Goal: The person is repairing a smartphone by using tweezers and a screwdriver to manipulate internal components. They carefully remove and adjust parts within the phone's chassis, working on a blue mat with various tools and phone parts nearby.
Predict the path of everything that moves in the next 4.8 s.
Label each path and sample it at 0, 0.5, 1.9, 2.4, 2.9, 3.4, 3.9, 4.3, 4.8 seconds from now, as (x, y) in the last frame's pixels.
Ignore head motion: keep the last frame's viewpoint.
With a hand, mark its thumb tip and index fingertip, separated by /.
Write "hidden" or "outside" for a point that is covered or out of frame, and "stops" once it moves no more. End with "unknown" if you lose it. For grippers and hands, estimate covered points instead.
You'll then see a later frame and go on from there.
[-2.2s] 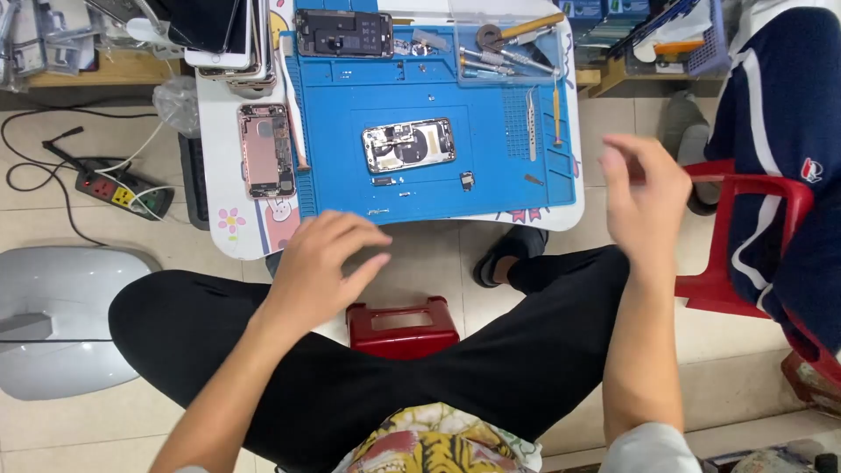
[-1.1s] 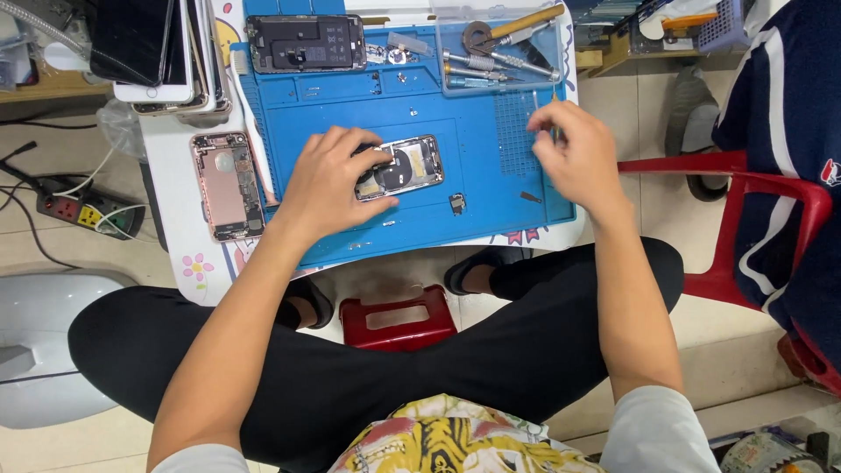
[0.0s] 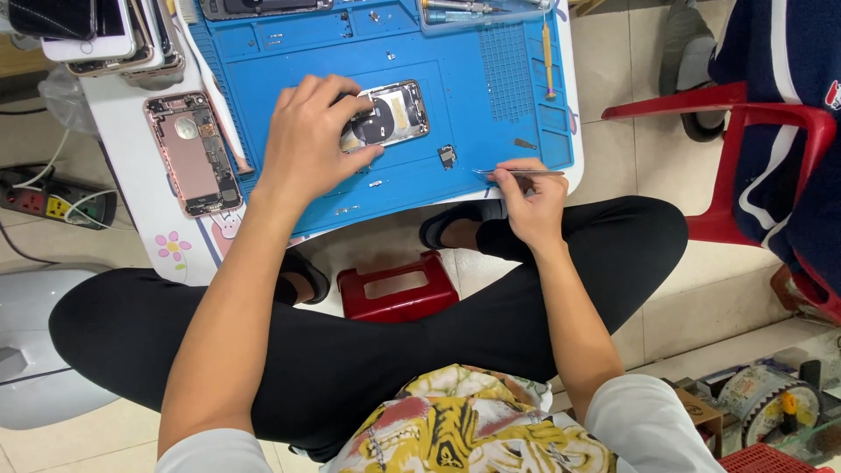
perforated metal tweezers: (522, 173) (513, 169) (437, 199) (463, 113) (491, 21) (483, 42) (450, 46) (443, 73) (436, 73)
left hand: (380, 151)/(368, 105) (381, 150)/(368, 103) (433, 215)/(430, 183) (396, 168)/(392, 149) (407, 155)/(394, 89) (393, 128)/(382, 107) (353, 141)/(363, 118) (356, 136)/(369, 121) (347, 109)/(357, 116)
right hand: (500, 169)/(495, 172) (492, 165)/(487, 167) (456, 184)/(438, 189) (424, 163)/(410, 168) (450, 31)/(453, 41) (447, 52)/(449, 57) (416, 57)/(417, 64) (427, 80)/(427, 86) (423, 82)/(425, 84)

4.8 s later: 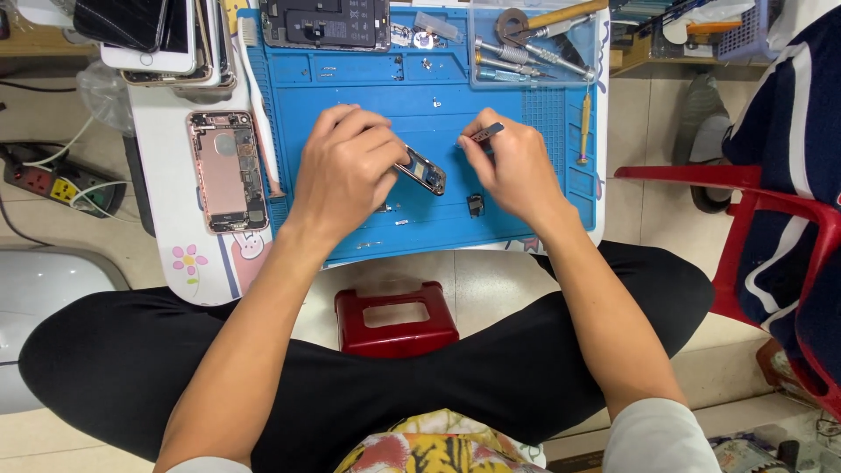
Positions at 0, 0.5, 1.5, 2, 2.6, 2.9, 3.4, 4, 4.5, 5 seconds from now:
open phone chassis with black charging coil: (405, 160) (434, 191) (408, 133) (405, 132) (404, 131) (403, 131) (399, 132) stops
perforated metal tweezers: (481, 134) (485, 135) (554, 141) (501, 148) (492, 153) stops
left hand: (389, 154)/(398, 163) (450, 197)/(438, 211) (371, 141)/(393, 134) (368, 139)/(389, 133) (402, 141)/(397, 125) (386, 116)/(398, 119) (360, 156)/(377, 121) (343, 155)/(367, 97) (347, 160)/(371, 110) (345, 156)/(371, 102)
right hand: (466, 139)/(468, 141) (441, 147)/(446, 127) (524, 126)/(529, 99) (480, 149)/(479, 140) (475, 152)/(475, 145) stops

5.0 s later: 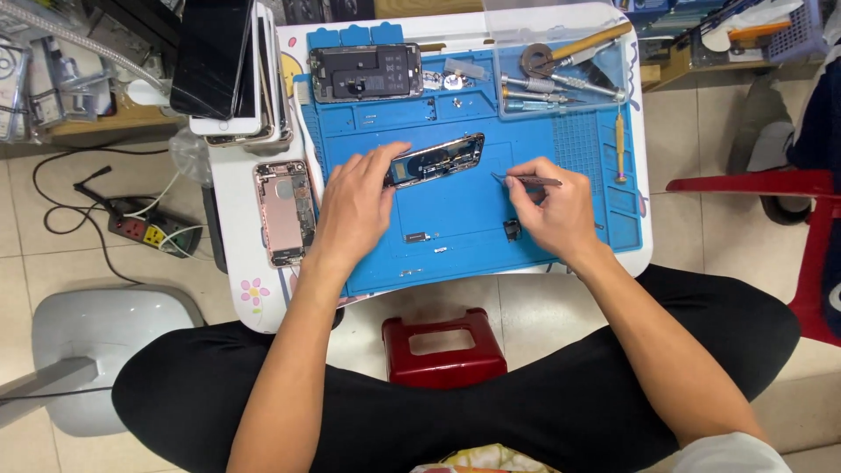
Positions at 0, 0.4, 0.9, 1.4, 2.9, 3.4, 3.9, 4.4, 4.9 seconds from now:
open phone chassis with black charging coil: (432, 162) (433, 161) (432, 158) (428, 159) (445, 170) stops
perforated metal tweezers: (528, 180) (514, 186) (457, 181) (462, 179) (458, 185) (462, 185) (460, 200) (444, 209) (445, 216)
left hand: (386, 193)/(407, 143) (387, 193)/(408, 142) (386, 189)/(399, 150) (370, 195)/(396, 150) (389, 202)/(409, 171) (390, 202)/(409, 171) (391, 199)/(410, 174) (388, 196)/(410, 169) (395, 200)/(408, 163)
right hand: (510, 179)/(511, 176) (491, 186)/(487, 185) (429, 187)/(427, 185) (436, 185)/(436, 183) (431, 190)/(431, 186) (435, 189)/(436, 185) (434, 203)/(434, 195) (425, 205)/(419, 210) (425, 207)/(415, 210)

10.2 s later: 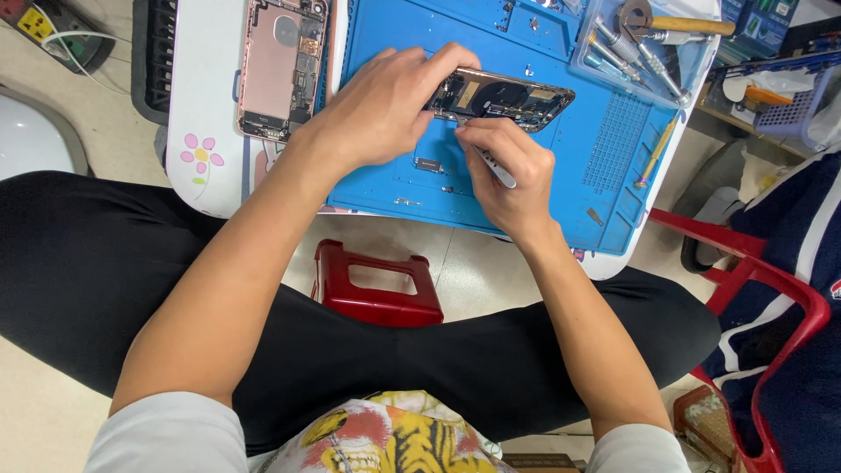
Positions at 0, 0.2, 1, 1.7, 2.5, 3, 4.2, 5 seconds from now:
open phone chassis with black charging coil: (499, 100) (499, 100) (501, 106) (503, 106) (499, 99) (489, 99) (491, 107) (475, 98)
perforated metal tweezers: (489, 159) (488, 159) (490, 160) (561, 172) (678, 158) (618, 151) stops
slim brass screwdriver: (656, 150) (656, 150) (656, 150) (656, 150) (656, 150) (656, 150) (623, 87) (487, 85)
right hand: (469, 136)/(458, 139) (468, 136)/(459, 138) (466, 136)/(458, 139) (530, 164)/(528, 160) (671, 168)/(694, 143) (620, 155)/(623, 148) (643, 65)/(615, 79) (492, 68)/(494, 84)

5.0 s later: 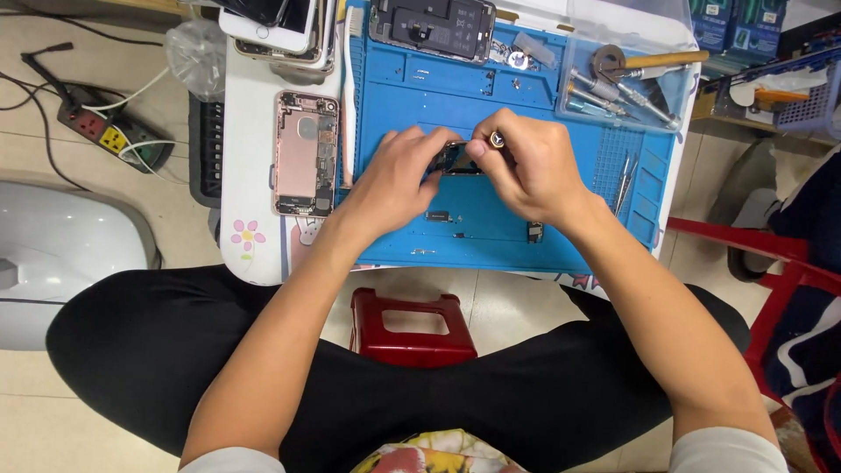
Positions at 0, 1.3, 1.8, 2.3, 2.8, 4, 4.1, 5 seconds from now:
open phone chassis with black charging coil: (470, 159) (473, 155) (473, 156) (473, 155) (470, 155) (485, 163) stops
slim brass screwdriver: (476, 151) (466, 152) (466, 155) (465, 156) (465, 156) (509, 134) (508, 138) (501, 146)
left hand: (435, 173)/(457, 143) (433, 170)/(454, 143) (433, 173)/(454, 143) (433, 173)/(452, 143) (433, 171)/(454, 142) (424, 167)/(464, 145) (427, 186)/(457, 132) (461, 195)/(464, 187)
right hand: (477, 138)/(482, 149) (468, 136)/(476, 145) (469, 137)/(476, 146) (469, 138)/(474, 149) (468, 139)/(473, 149) (542, 90)/(526, 110) (537, 95)/(524, 116) (518, 110)/(513, 127)

